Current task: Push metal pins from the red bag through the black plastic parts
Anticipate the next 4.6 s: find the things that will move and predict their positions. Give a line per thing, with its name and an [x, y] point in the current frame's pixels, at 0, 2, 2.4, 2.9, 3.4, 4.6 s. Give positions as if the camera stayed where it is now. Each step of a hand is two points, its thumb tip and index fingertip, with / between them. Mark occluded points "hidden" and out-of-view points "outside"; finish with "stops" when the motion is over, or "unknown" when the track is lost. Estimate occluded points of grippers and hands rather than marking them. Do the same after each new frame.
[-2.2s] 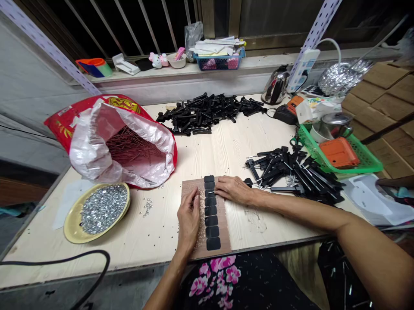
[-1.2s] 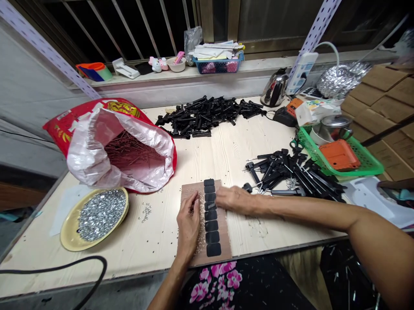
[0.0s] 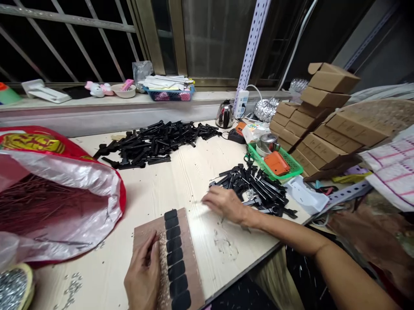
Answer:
bunch of black plastic parts: hidden [148, 177] [145, 172] [143, 241] [139, 230] [126, 237]
small heap of black plastic parts: hidden [157, 172] [163, 178] stops
left hand: [159, 244]/[158, 233] [154, 253]/[160, 239] [127, 248]/[133, 235] [136, 231]/[155, 237] [132, 234]/[138, 226] [135, 240]/[135, 229]
right hand: [204, 204]/[204, 204] [146, 183]/[139, 180] [136, 177]/[141, 178] [136, 239]/[128, 234] [132, 225]/[136, 238] [141, 192]/[142, 187]

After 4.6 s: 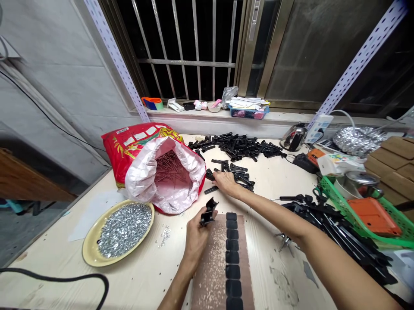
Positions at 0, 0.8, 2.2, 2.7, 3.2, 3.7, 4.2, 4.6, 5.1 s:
bunch of black plastic parts: [208, 213] [198, 208] [179, 217] [168, 224] [164, 234] [178, 232] [170, 233] [172, 229] [179, 228]
black plastic part: [212, 189] [211, 191] [215, 175] [219, 182] stops
thin metal pin: hidden hidden hidden hidden hidden hidden hidden [169, 186] [170, 204]
left hand: [214, 218]/[214, 209] [211, 212]/[208, 203] [194, 211]/[193, 212] [187, 225]/[184, 226] [178, 236]/[172, 227] [179, 242]/[172, 224] [179, 243]/[174, 236] [182, 240]/[176, 231] [186, 240]/[181, 226]
right hand: [214, 182]/[215, 179] [211, 184]/[215, 191] [213, 185]/[212, 176] unknown

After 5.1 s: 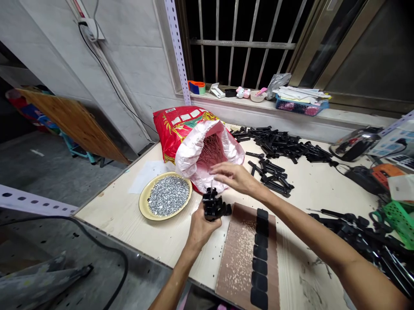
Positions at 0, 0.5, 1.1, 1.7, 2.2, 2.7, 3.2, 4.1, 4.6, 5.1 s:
bunch of black plastic parts: [214, 206] [204, 203] [214, 202] [217, 209] [208, 202] [206, 196] [206, 203] [205, 199] [207, 199] [209, 197]
thin metal pin: hidden hidden hidden hidden hidden hidden hidden hidden [235, 182] [225, 187]
left hand: [220, 218]/[216, 205] [217, 214]/[210, 207] [217, 212]/[212, 197] [221, 218]/[217, 208] [219, 211]/[214, 202] [220, 205]/[211, 199] [219, 213]/[212, 205] [217, 210]/[210, 203] [219, 210]/[213, 204] [225, 208]/[219, 207]
right hand: [215, 178]/[210, 176] [210, 169]/[209, 167] [217, 195]/[212, 190] [212, 196]/[204, 197] [220, 176]/[221, 182] unknown

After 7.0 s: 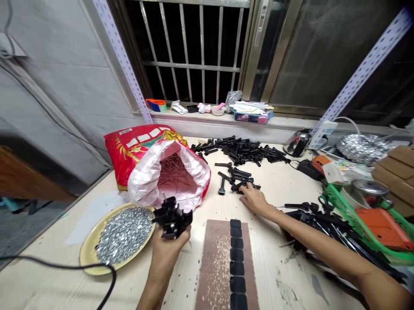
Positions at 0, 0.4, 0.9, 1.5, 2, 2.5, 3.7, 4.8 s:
bunch of black plastic parts: [172, 219] [173, 210] [198, 202] [217, 189] [207, 196] [230, 200] [240, 193] [240, 193]
small heap of black plastic parts: [241, 179] [238, 168] [243, 167] [243, 167] [243, 167] hidden hidden hidden
black plastic part with pin: hidden hidden hidden hidden hidden hidden [263, 257] [251, 234]
left hand: [193, 225]/[185, 217] [193, 221]/[186, 208] [206, 204]/[207, 197] [229, 189]/[225, 184] [223, 204]/[215, 204] [225, 205]/[228, 199] [258, 244]/[272, 226] [182, 239]/[182, 241]
right hand: [243, 194]/[241, 190] [233, 171]/[233, 173] [205, 184]/[200, 173] [229, 180]/[216, 177] [221, 181]/[214, 189] [228, 159]/[224, 165] [251, 212]/[241, 212] [245, 234]/[238, 233]

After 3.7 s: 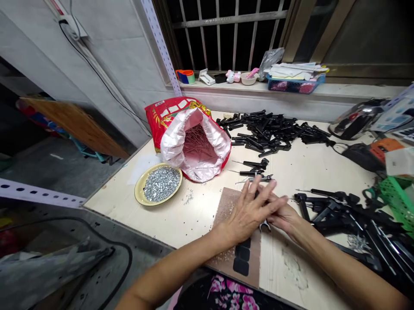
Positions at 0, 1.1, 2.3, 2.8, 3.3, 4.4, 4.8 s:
black plastic part with pin: [265, 224] [257, 204] [255, 207] [257, 208] [256, 210] [280, 202] [275, 228]
left hand: [263, 213]/[280, 201] [197, 196]/[198, 198] [226, 197]/[224, 193] [230, 199]/[228, 195] [230, 199]/[229, 196] [237, 207]/[240, 198] [237, 208]/[239, 199]
right hand: [262, 185]/[252, 184] [251, 202]/[245, 200] [239, 203]/[235, 199] [240, 202]/[239, 203] [239, 203]/[238, 202] [264, 202]/[263, 203] [261, 223]/[260, 229]

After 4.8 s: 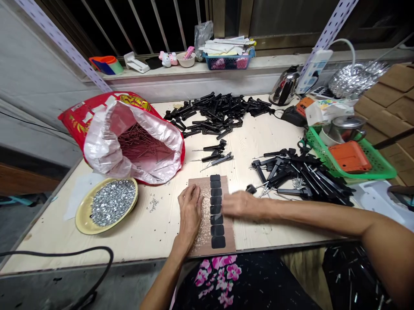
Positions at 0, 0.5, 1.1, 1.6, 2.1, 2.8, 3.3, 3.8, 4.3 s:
black plastic part with pin: [238, 200] [239, 196] [236, 193] [274, 183] hidden hidden hidden hidden hidden
black plastic part with pin: hidden hidden hidden hidden [212, 161] [204, 182] [207, 191] [213, 189] [214, 191]
left hand: [202, 196]/[204, 187] [202, 196]/[203, 187] [202, 197]/[202, 188] [199, 198]/[201, 189] [182, 206]/[183, 195] [162, 200]/[165, 199] [174, 195]/[177, 192] [179, 194]/[181, 191] [182, 194]/[184, 192]
right hand: [225, 200]/[227, 206] [224, 196]/[227, 201] [222, 198]/[226, 202] [267, 179]/[267, 182] [197, 163]/[199, 162] [195, 183]/[189, 181] [192, 194]/[186, 193] [192, 192]/[194, 193] [196, 193]/[195, 193]

